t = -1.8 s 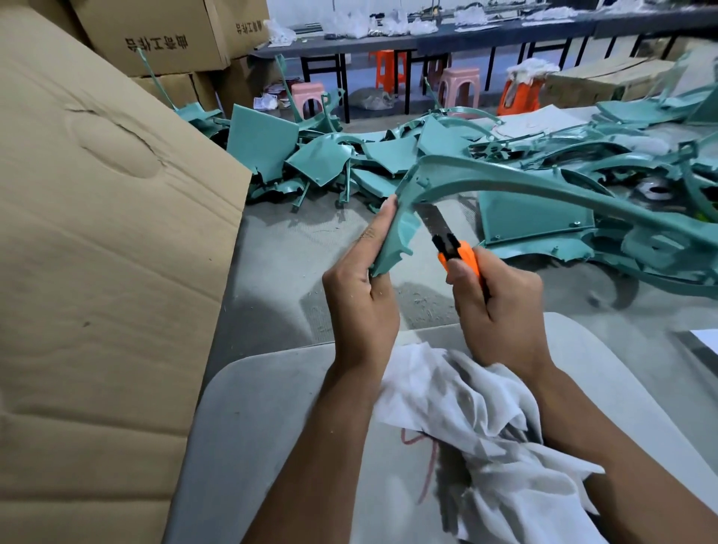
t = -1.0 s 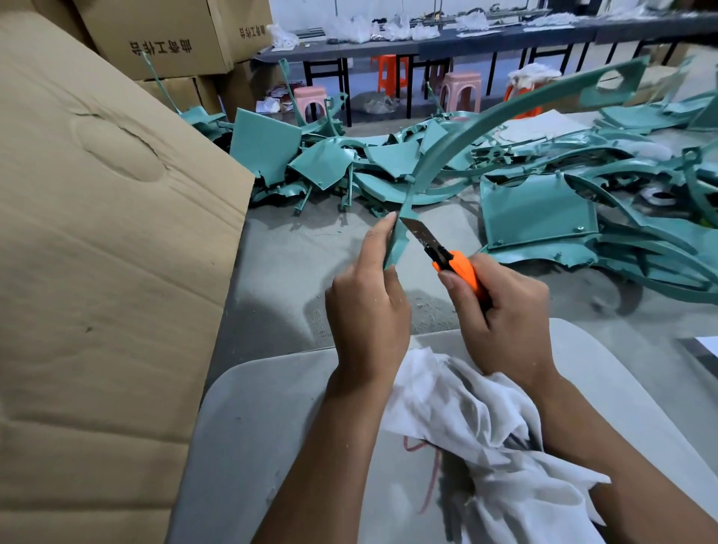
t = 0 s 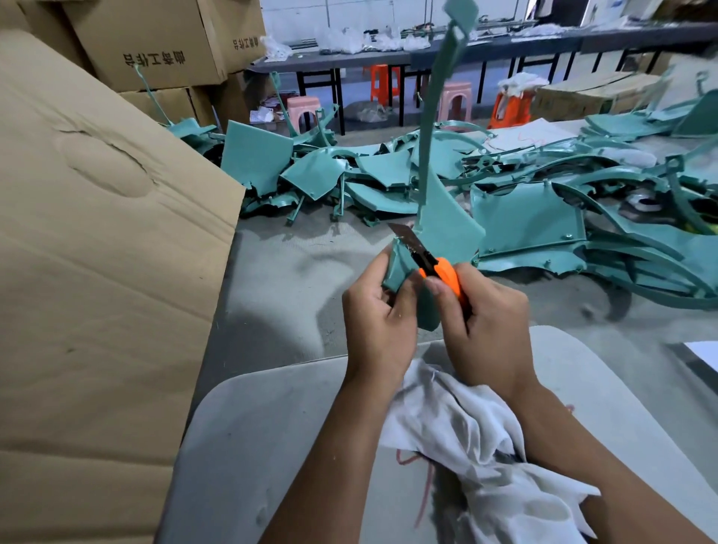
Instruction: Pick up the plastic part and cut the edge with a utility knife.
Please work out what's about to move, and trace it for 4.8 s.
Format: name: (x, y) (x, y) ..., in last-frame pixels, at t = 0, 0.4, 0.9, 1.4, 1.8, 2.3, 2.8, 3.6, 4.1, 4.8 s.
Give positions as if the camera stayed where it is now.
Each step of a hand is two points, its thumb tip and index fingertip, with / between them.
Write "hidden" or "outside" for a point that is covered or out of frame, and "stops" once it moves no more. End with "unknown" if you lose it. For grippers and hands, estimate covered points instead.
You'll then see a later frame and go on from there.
teal plastic part with curved arm: (432, 241) (422, 251) (422, 263) (398, 289) (401, 297) (406, 295) (404, 290) (369, 302) (392, 304) (387, 322)
orange utility knife: (444, 275) (469, 264) (447, 274) (446, 276) (447, 280) (451, 280) (426, 289) (460, 272) (446, 274) (474, 277)
left hand: (413, 271)/(419, 258) (404, 271)/(403, 252) (410, 282)/(414, 270) (371, 283)/(373, 252) (375, 285)/(379, 255) (373, 281)/(382, 251) (381, 279)/(378, 250) (300, 303)/(287, 280) (373, 289)/(369, 264) (371, 305)/(354, 261)
right hand: (433, 274)/(460, 308) (461, 263)/(479, 300) (434, 273)/(460, 300) (432, 277)/(465, 302) (432, 284)/(466, 308) (438, 280)/(473, 306) (412, 290)/(441, 321) (459, 276)/(467, 292) (442, 282)/(450, 280) (470, 280)/(482, 290)

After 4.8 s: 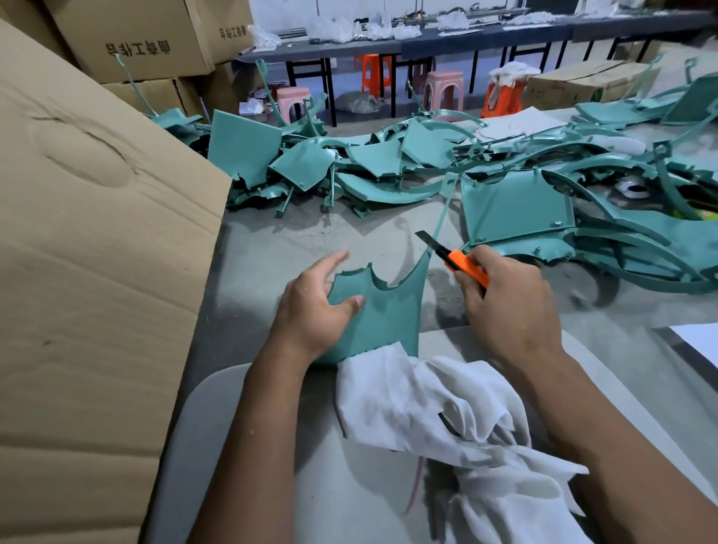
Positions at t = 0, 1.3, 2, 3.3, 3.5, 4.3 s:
teal plastic part with curved arm: (379, 312) (334, 255) (318, 297) stops
orange utility knife: (464, 265) (449, 285) (442, 282) (451, 282) (472, 264) (454, 273)
left hand: (363, 295)/(344, 251) (321, 270)/(316, 262) (278, 265)/(273, 271) (262, 251)/(262, 261) (252, 253)/(253, 264) (256, 254)/(256, 263)
right hand: (461, 269)/(473, 277) (447, 287)/(465, 296) (450, 299)/(434, 257) (444, 283)/(437, 260) (481, 273)/(470, 242) (459, 278)/(445, 254)

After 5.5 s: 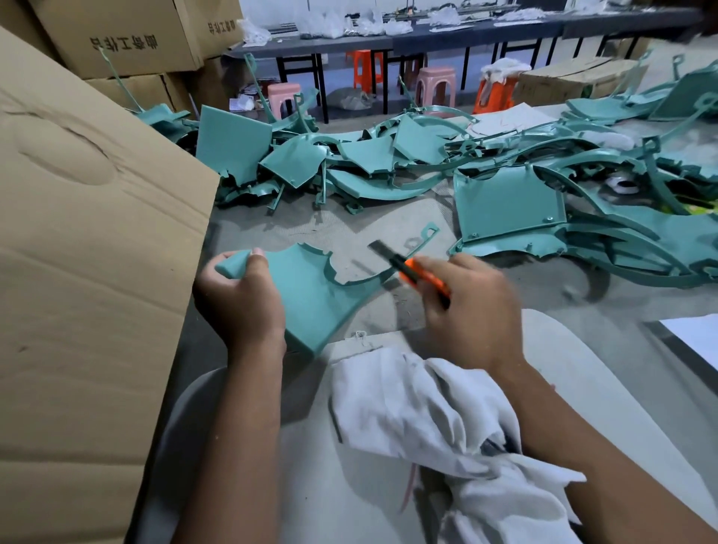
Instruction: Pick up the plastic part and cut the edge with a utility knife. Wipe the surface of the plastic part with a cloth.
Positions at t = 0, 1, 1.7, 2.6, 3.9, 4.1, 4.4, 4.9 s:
teal plastic part with curved arm: (312, 289) (310, 289) (324, 233) (353, 270) (363, 241) (392, 228) (373, 250) (387, 251)
orange utility knife: (422, 276) (448, 273) (480, 280) stops
white cloth: (458, 443) (458, 443) (466, 442) (474, 427) (424, 286) (454, 268) (458, 268) (489, 253)
left hand: (254, 249)/(256, 262) (254, 246)/(256, 258) (326, 241)/(322, 228) (375, 294)/(322, 227) (353, 249)/(342, 247) (377, 259)/(371, 239) (354, 274)/(332, 251) (373, 278)/(345, 247)
right hand: (424, 277)/(413, 254) (454, 273)/(442, 249) (424, 434)/(372, 371) (437, 425)/(412, 346) (393, 281)/(405, 285) (440, 240)/(447, 280) (454, 240)/(459, 284) (474, 232)/(473, 254)

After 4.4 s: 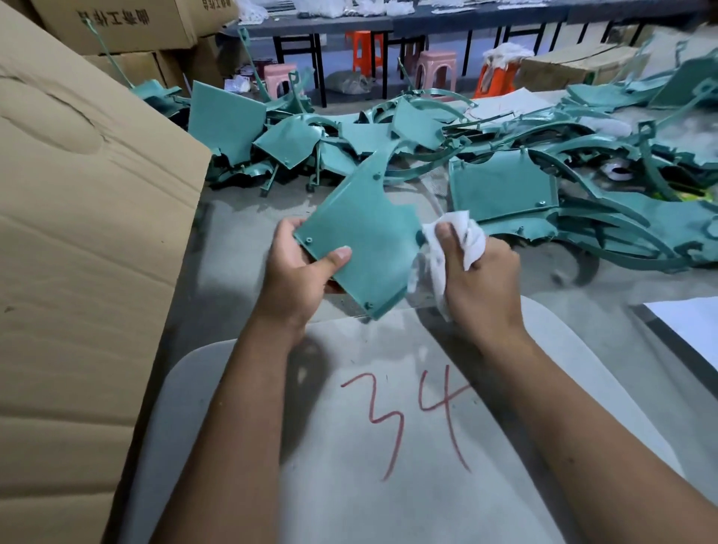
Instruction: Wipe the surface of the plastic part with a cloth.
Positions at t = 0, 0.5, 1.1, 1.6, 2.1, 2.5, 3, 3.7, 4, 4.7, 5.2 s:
teal plastic part with curved arm: (365, 230) (378, 230) (380, 213) (383, 213) (360, 237) (394, 248) (323, 211) (347, 238) (326, 229) (328, 249) (320, 259)
white cloth: (449, 249) (480, 234) (456, 243) (451, 251) (471, 234) (472, 240) (547, 219) (509, 220) (572, 205) (458, 245) (595, 210)
left hand: (345, 253)/(323, 231) (363, 258)/(336, 226) (364, 238)/(360, 219) (363, 234)/(356, 206) (328, 246)/(335, 224) (370, 255)/(379, 228) (296, 231)/(311, 207) (320, 254)/(336, 242) (290, 245)/(310, 223) (296, 244)/(302, 216) (279, 237)/(293, 223)
right hand: (444, 221)/(449, 265) (465, 213)/(464, 235) (425, 243)/(432, 243) (407, 271)/(423, 238) (448, 216)/(435, 220) (448, 226)/(452, 231) (531, 202)/(521, 202) (485, 204)/(500, 208) (551, 188)/(573, 183) (462, 238)/(444, 235) (576, 189)/(587, 204)

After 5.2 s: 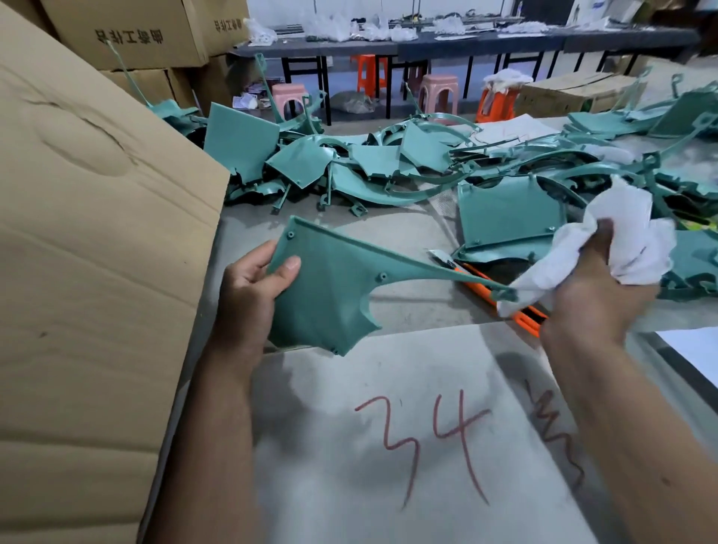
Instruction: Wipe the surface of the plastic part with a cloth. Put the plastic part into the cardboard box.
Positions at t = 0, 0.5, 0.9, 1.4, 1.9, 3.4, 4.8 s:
teal plastic part with curved arm: (337, 280) (371, 267) (383, 216) (441, 253) (385, 259) (337, 225) (355, 107)
white cloth: (606, 238) (465, 261) (486, 253) (512, 233) (412, 285) (539, 253) (417, 350)
left hand: (297, 259)/(311, 245) (347, 247)/(356, 227) (371, 250)/(354, 217) (411, 262)/(411, 258) (415, 295)/(371, 261) (311, 242)/(311, 237) (294, 136)/(292, 127)
right hand: (590, 219)/(602, 234) (468, 263)/(457, 263) (487, 261)/(496, 259) (512, 219)/(469, 213) (401, 284)/(399, 232) (506, 255)/(505, 243) (515, 178)/(470, 219)

